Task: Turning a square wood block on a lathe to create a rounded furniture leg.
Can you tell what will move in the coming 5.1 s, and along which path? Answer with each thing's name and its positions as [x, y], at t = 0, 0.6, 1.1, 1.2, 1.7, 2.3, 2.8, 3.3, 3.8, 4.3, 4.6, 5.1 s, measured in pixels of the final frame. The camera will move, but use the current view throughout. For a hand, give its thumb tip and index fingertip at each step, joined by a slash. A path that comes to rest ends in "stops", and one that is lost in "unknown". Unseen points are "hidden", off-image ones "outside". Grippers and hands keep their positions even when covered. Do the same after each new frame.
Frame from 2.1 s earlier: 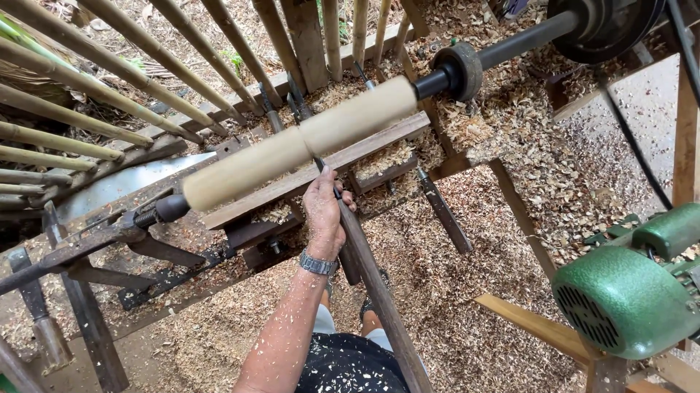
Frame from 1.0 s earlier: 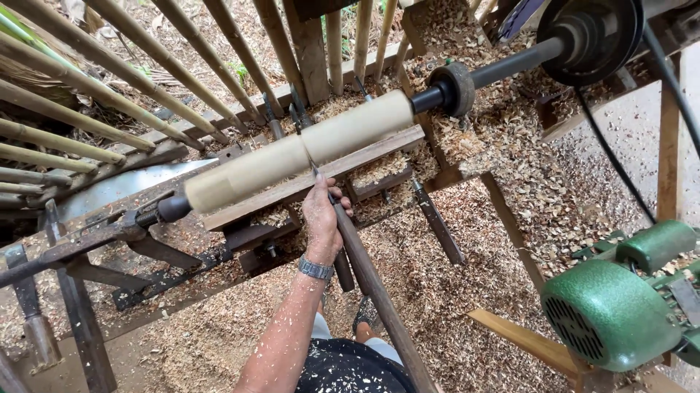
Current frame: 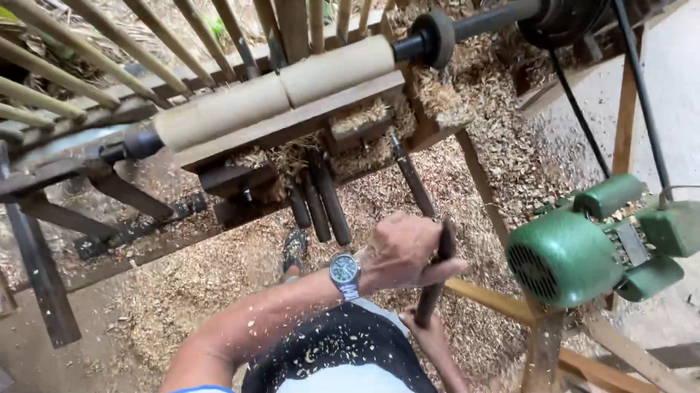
turning chisel with long round brown handle: [435, 278] [400, 282] [270, 268] [260, 259] [196, 193] [209, 200] stops
turning gouge with long flat dark handle: [34, 251] [34, 251] [34, 251] [34, 251] [34, 251] [34, 251] [34, 251] [34, 251] [34, 251] [252, 280] [284, 224] [389, 215]
left hand: [459, 261]/[432, 246] [390, 264]/[373, 257] [227, 219]/[230, 233] [226, 207]/[212, 201] [228, 223]/[217, 202] [234, 255]/[212, 238] [278, 256]/[270, 247] [177, 239]/[180, 234] unknown
right hand: [403, 317]/[405, 312] [406, 308]/[411, 306] [357, 340]/[358, 323] [319, 332]/[321, 313] [233, 284]/[249, 256] [354, 264]/[359, 254] [339, 223]/[348, 212] [354, 209]/[366, 202] [349, 215]/[373, 197] [285, 294]/[276, 249] [377, 282]/[376, 264] [413, 301]/[420, 274]

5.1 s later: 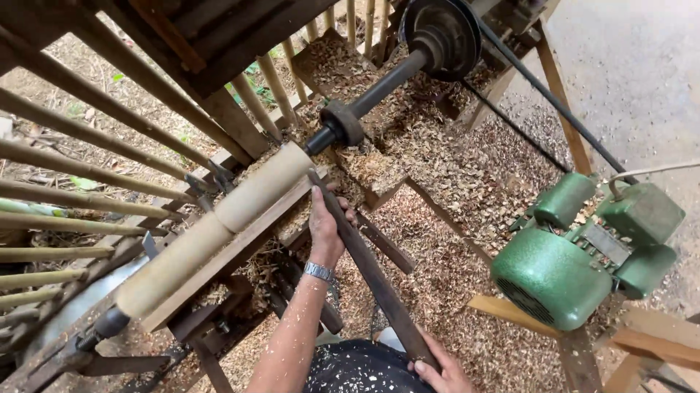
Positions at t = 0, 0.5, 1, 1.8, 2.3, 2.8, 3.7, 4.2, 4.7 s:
left hand: [314, 189]/[337, 187] [310, 183]/[330, 181] [310, 179]/[333, 180] [307, 182]/[331, 180] [306, 177]/[333, 178] [305, 184]/[329, 183] [302, 186]/[326, 184] [301, 179]/[329, 185] [300, 187]/[325, 186]

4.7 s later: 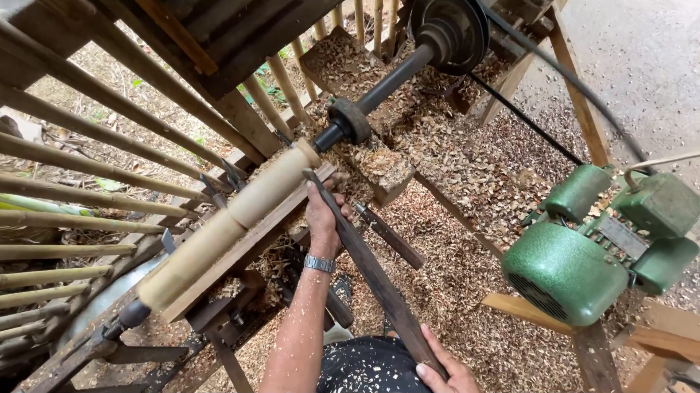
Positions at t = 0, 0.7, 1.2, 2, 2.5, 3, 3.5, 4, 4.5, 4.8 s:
left hand: [309, 185]/[333, 184] [308, 189]/[331, 187] [307, 185]/[333, 187] [304, 188]/[331, 188] [304, 186]/[332, 190] [302, 190]/[329, 191] [302, 194]/[328, 194] stops

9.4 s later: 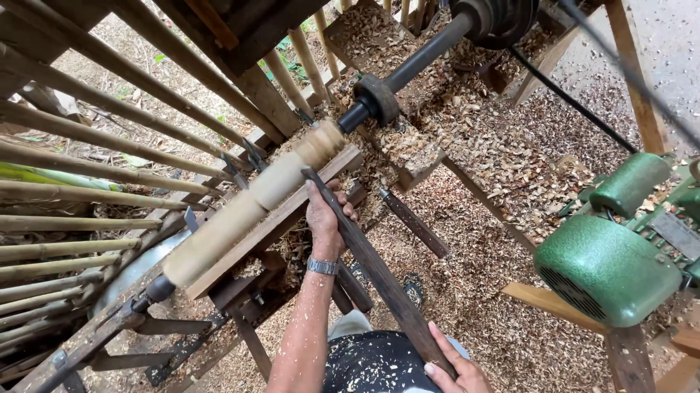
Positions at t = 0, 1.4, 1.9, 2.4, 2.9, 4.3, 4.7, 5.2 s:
turning gouge with long flat dark handle: [378, 273] [372, 278] [374, 288] [370, 278] [371, 283] [363, 284] [366, 293] [363, 287]
left hand: [306, 184]/[337, 185] [302, 189]/[334, 188] [302, 195]/[330, 193] [301, 188]/[333, 189] [298, 196]/[328, 192] stops
right hand: [429, 369]/[433, 328] [422, 375]/[428, 333] [425, 383]/[429, 341] [419, 375]/[424, 332] [422, 383]/[426, 341] [411, 382]/[417, 338] [414, 389]/[419, 345] [411, 384]/[417, 342]

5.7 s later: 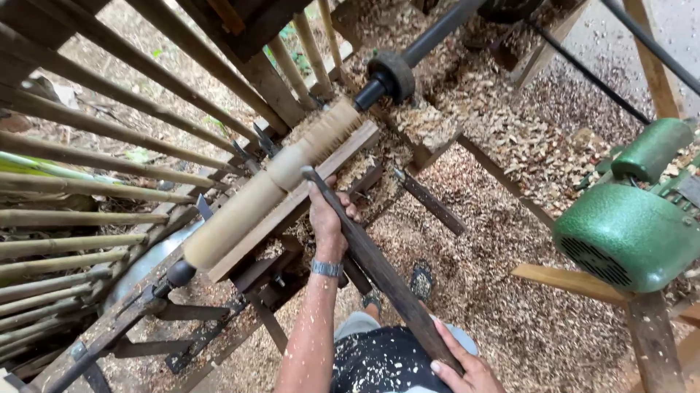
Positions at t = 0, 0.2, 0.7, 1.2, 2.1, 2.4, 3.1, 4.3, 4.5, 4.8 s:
turning gouge with long flat dark handle: [382, 271] [381, 270] [382, 271] [381, 274] [379, 276] [377, 275] [376, 276] [377, 284] [376, 282] [374, 279]
left hand: [309, 186]/[335, 179] [308, 186]/[338, 182] [310, 183]/[340, 181] [306, 188]/[336, 184] [305, 189]/[336, 186] [306, 187]/[338, 187] [304, 189]/[336, 188] [301, 197]/[332, 192] stops
right hand: [437, 369]/[439, 326] [435, 369]/[439, 327] [433, 367]/[437, 322] [435, 372]/[438, 327] [433, 376]/[434, 331] [430, 374]/[432, 331] [429, 375]/[430, 329] [435, 382]/[436, 341] [434, 382]/[436, 340] [431, 378]/[431, 333]

